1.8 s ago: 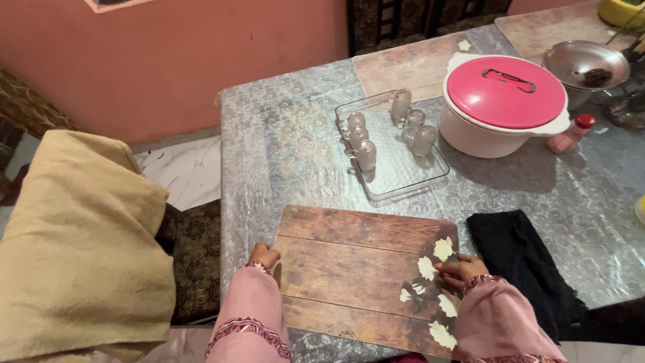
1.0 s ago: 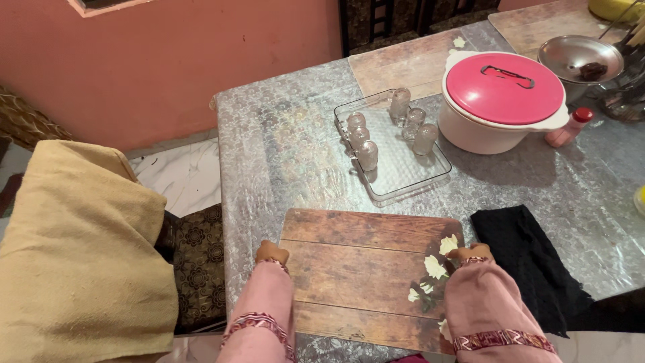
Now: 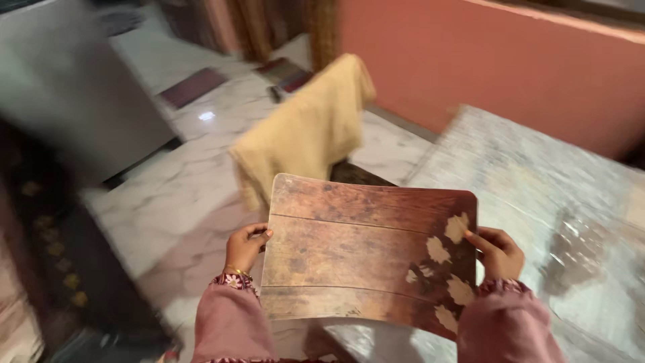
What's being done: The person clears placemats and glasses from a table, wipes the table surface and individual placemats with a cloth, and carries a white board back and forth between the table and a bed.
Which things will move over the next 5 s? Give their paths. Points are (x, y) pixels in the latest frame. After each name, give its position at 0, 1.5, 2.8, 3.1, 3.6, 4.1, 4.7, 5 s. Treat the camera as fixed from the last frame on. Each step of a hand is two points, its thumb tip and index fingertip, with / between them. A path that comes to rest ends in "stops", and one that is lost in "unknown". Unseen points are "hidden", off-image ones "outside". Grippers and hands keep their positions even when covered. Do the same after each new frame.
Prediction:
wood-print placemat with white flowers: (369, 252) outside outside outside outside outside outside hidden
left hand: (270, 231)/(269, 226) outside outside outside outside outside outside outside
right hand: (472, 235)/(477, 232) outside outside outside outside outside outside outside

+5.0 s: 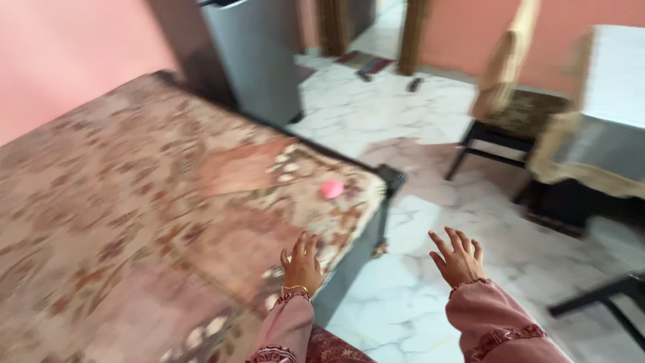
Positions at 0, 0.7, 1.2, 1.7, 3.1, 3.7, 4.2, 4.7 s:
clear rectangular tray: hidden outside outside outside outside outside (613, 90) (586, 94)
small glass mug: hidden hidden hidden (643, 62) (643, 62) (626, 67) (592, 76) (563, 77)
small glass mug: hidden hidden hidden (643, 53) (643, 53) (631, 56) (606, 69) (580, 73)
small glass mug: hidden hidden hidden (644, 46) (644, 46) (636, 46) (620, 62) (598, 70)
small glass mug: hidden hidden hidden outside outside outside (639, 91) (593, 94)
small glass mug: hidden hidden hidden outside outside outside outside (608, 105)
small glass mug: hidden hidden hidden outside outside outside outside (640, 86)
left hand: (315, 261)/(315, 233) (442, 208)/(453, 183) (507, 149)/(515, 130) (561, 110)/(567, 93) (637, 83)/(644, 73) (639, 92)/(640, 91) (580, 92)/(583, 89) (553, 72)/(555, 70)
right hand: (433, 252)/(433, 230) (576, 259)/(594, 245) (630, 189)/outside outside outside outside outside (640, 81)/outside

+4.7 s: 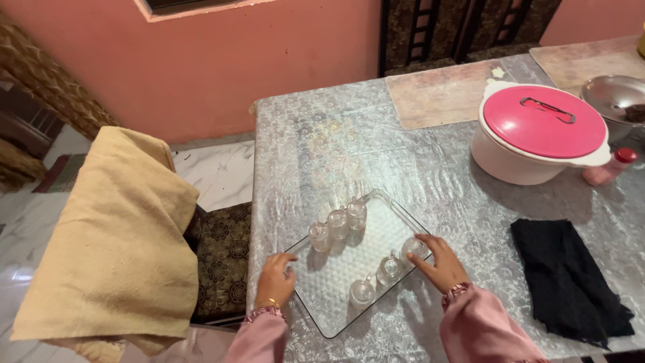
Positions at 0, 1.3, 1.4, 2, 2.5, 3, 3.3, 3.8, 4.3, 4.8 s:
small glass mug: (362, 292) (330, 288) (334, 292) (337, 299) (344, 279) (362, 272) (369, 258) (370, 259) (373, 257) (381, 257)
small glass mug: (390, 268) (390, 268) (390, 268) (390, 268) (379, 269) (381, 250) (388, 235) (386, 202) (385, 194) (385, 194)
small glass mug: (414, 249) (404, 222) (408, 226) (417, 235) (421, 233) (421, 233) (421, 233) (421, 233) (421, 233) (413, 220)
left hand: (294, 271)/(296, 263) (346, 291)/(319, 277) (350, 296)/(322, 283) (355, 310)/(324, 277) (359, 288)/(335, 265) (373, 284)/(353, 261) (379, 269)/(359, 248) (381, 268)/(357, 247) (384, 267)/(363, 245) (384, 224)/(368, 204)
right hand: (410, 258)/(418, 237) (410, 233)/(395, 224) (414, 234)/(399, 226) (415, 242)/(402, 223) (377, 276)/(368, 258) (384, 262)/(370, 238) (397, 242)/(381, 223) (395, 208)/(378, 193) (403, 220)/(400, 188) (407, 228)/(416, 212)

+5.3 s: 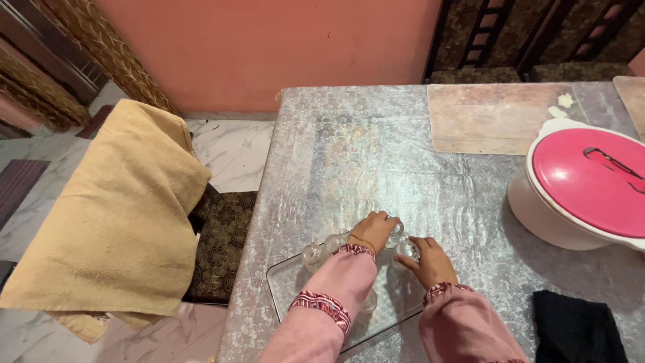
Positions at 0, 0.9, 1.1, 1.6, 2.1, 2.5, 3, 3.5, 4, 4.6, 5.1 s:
small glass mug: (313, 256) (313, 256) (313, 256) (313, 256) (313, 256) (313, 256) (338, 281) (365, 308) (391, 300) (395, 297) (391, 302)
small glass mug: (334, 244) (334, 244) (334, 244) (340, 250) (367, 271) (387, 261) (381, 273) stops
small glass mug: (368, 300) (387, 303) (402, 296) (421, 273) (415, 275) (415, 275) (416, 284) stops
left hand: (384, 229)/(395, 220) (368, 251)/(377, 232) (361, 239)/(371, 226) (345, 258)/(337, 232) (372, 285)/(363, 258) (394, 278)/(380, 252) (329, 266)/(315, 237) (371, 317)/(369, 285) (372, 315)/(377, 286) (342, 334)/(338, 300) (396, 305)/(401, 299)
right hand: (396, 258)/(412, 238) (379, 317)/(384, 284) (391, 303)/(409, 284) (406, 279)/(429, 263) (410, 292)/(424, 262) (412, 291)/(426, 261) (398, 296)/(415, 249) (369, 330)/(365, 299) (392, 315)/(399, 299) (397, 307)/(400, 291) (468, 336)/(469, 310)

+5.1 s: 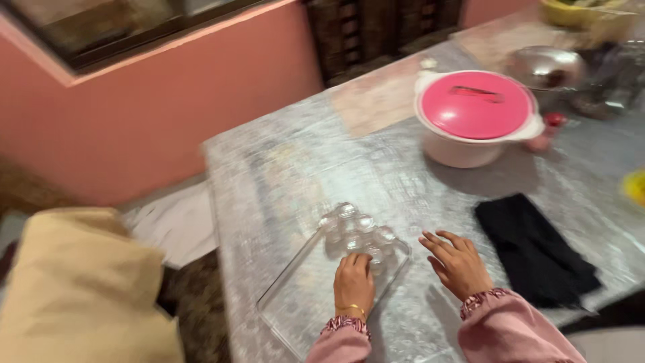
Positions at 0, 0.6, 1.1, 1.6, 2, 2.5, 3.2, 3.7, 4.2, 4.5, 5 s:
small pink bottle with red cap: (544, 133) (544, 133) (530, 150) (470, 202) (393, 258) (327, 303) (273, 303) (268, 306) (275, 307) (271, 308) (267, 311)
left hand: (368, 266)/(370, 260) (490, 207)/(482, 212) (504, 194)/(497, 197) (491, 216)/(463, 194) (409, 284)/(383, 245) (345, 328)/(329, 299) (293, 315)/(262, 301) (268, 315)/(244, 296) (270, 312)/(264, 305) (258, 304)/(261, 304) (330, 281)/(319, 267)
right hand: (430, 260)/(422, 239) (529, 182)/(538, 164) (521, 153)/(540, 143) (485, 202)/(471, 193) (401, 256)/(386, 235) (320, 304)/(312, 294) (341, 326)/(349, 290) (335, 330)/(337, 306) (285, 319)/(286, 309) (298, 325)/(293, 295) (429, 274)/(431, 262)

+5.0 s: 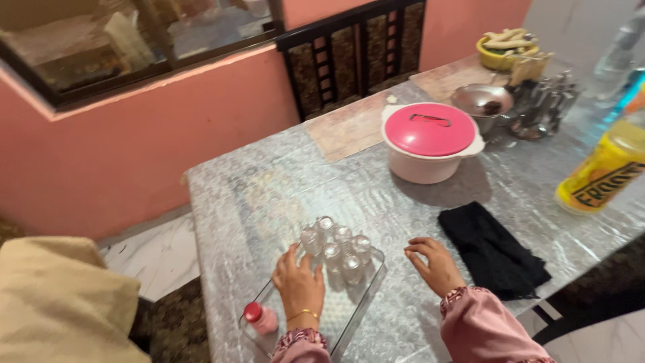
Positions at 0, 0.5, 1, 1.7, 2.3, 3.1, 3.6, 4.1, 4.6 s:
clear rectangular tray: (322, 297) (322, 297) (322, 297) (322, 297) (313, 283) (317, 297) (307, 320) outside outside
small glass mug: (352, 267) (352, 267) (352, 267) (352, 267) (349, 263) (349, 274) (340, 297) outside outside
small glass mug: (332, 255) (332, 255) (332, 255) (332, 255) (330, 249) (330, 260) (318, 282) outside outside
small glass mug: (310, 240) (310, 240) (310, 240) (310, 240) (312, 230) (309, 244) (290, 265) outside outside
small glass mug: (361, 248) (361, 248) (361, 248) (361, 248) (362, 245) (361, 254) (350, 272) outside outside
small glass mug: (324, 228) (324, 228) (324, 228) (324, 228) (329, 218) (325, 230) (307, 247) outside outside
small glass mug: (343, 237) (343, 237) (343, 237) (343, 237) (346, 231) (342, 242) (328, 260) outside outside
small pink bottle with red cap: (261, 318) (261, 318) (261, 318) (261, 318) (251, 296) (254, 322) outside outside hidden
left hand: (321, 267)/(310, 256) (432, 227)/(442, 208) (460, 275)/(457, 252) (344, 308)/(335, 303) (270, 345)/(253, 339) (260, 352)/(261, 354) outside outside unknown
right hand: (406, 256)/(407, 246) (479, 244)/(489, 217) (477, 266)/(472, 238) (414, 248)/(415, 225) (382, 261)/(379, 244) (356, 243)/(348, 241) (345, 256)/(336, 254) outside outside

